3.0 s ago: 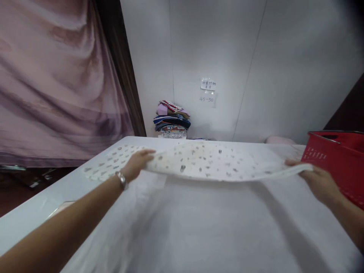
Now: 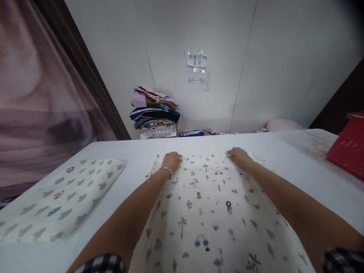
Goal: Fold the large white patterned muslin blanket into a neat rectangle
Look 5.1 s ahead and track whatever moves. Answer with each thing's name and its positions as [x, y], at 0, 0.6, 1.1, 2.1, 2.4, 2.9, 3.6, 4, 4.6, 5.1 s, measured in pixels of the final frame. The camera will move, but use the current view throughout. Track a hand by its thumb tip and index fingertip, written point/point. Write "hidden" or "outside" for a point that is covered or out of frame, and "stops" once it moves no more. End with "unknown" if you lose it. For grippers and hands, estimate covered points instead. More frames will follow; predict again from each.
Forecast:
left hand: [180, 160]/[182, 158] [178, 164]/[181, 164] [182, 160]/[181, 161] [179, 160]/[179, 160] [175, 165]/[178, 165] [182, 165]/[179, 164] [183, 157]/[180, 159] [180, 158]/[179, 160] [178, 157]/[178, 158] [178, 158]/[181, 151]
right hand: [231, 156]/[227, 154] [231, 159]/[229, 160] [228, 154]/[227, 156] [231, 155]/[229, 156] [234, 159]/[232, 160] [231, 159]/[232, 160] [230, 155]/[231, 157] [230, 159]/[231, 161] [227, 153]/[229, 154] [227, 152]/[226, 152]

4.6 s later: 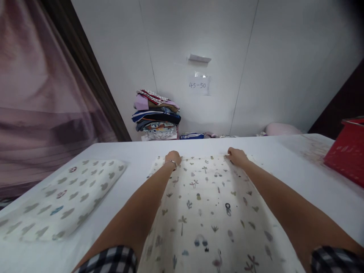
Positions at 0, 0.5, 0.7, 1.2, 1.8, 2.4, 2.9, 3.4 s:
white muslin blanket with tropical print: [208, 203] [209, 203] [208, 203] [206, 200] [207, 206] [208, 205] [212, 228] [211, 229]
left hand: [179, 160]/[179, 160] [179, 160]/[181, 153] [185, 168]/[183, 160] unknown
right hand: [227, 156]/[229, 157] [227, 155]/[226, 155] [222, 163]/[220, 157] [236, 164]/[239, 157] [290, 223]/[286, 204] outside outside outside

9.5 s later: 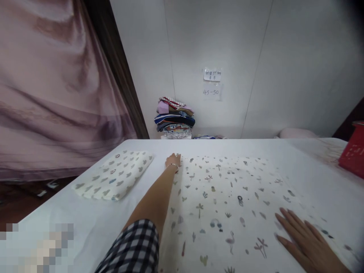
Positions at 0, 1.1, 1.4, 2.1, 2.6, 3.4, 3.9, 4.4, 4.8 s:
left hand: [180, 155]/[176, 157] [193, 176]/[189, 166] [191, 187]/[186, 175] [189, 187]/[186, 175] [189, 187]/[186, 175] [190, 185]/[185, 173] [180, 201]/[178, 186] [161, 246]/[162, 221] [161, 255]/[162, 225]
right hand: [284, 245]/[275, 219] [281, 229]/[274, 210] [255, 181]/[256, 171] [270, 161]/[269, 163] [270, 160]/[271, 161] [270, 178]/[272, 170] [289, 211]/[290, 195] [308, 198]/[302, 197] [309, 196]/[303, 194]

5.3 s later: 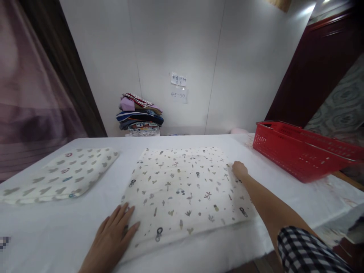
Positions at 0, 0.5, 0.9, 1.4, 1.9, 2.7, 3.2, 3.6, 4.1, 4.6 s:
left hand: [133, 228]/[133, 209] [135, 226]/[133, 208] [135, 225]/[132, 208] [127, 258]/[126, 234] [126, 258]/[126, 234] [133, 251]/[136, 221] unknown
right hand: [234, 166]/[234, 166] [231, 166]/[233, 166] [232, 205]/[230, 192] [238, 206]/[236, 193] [242, 209]/[236, 201] unknown

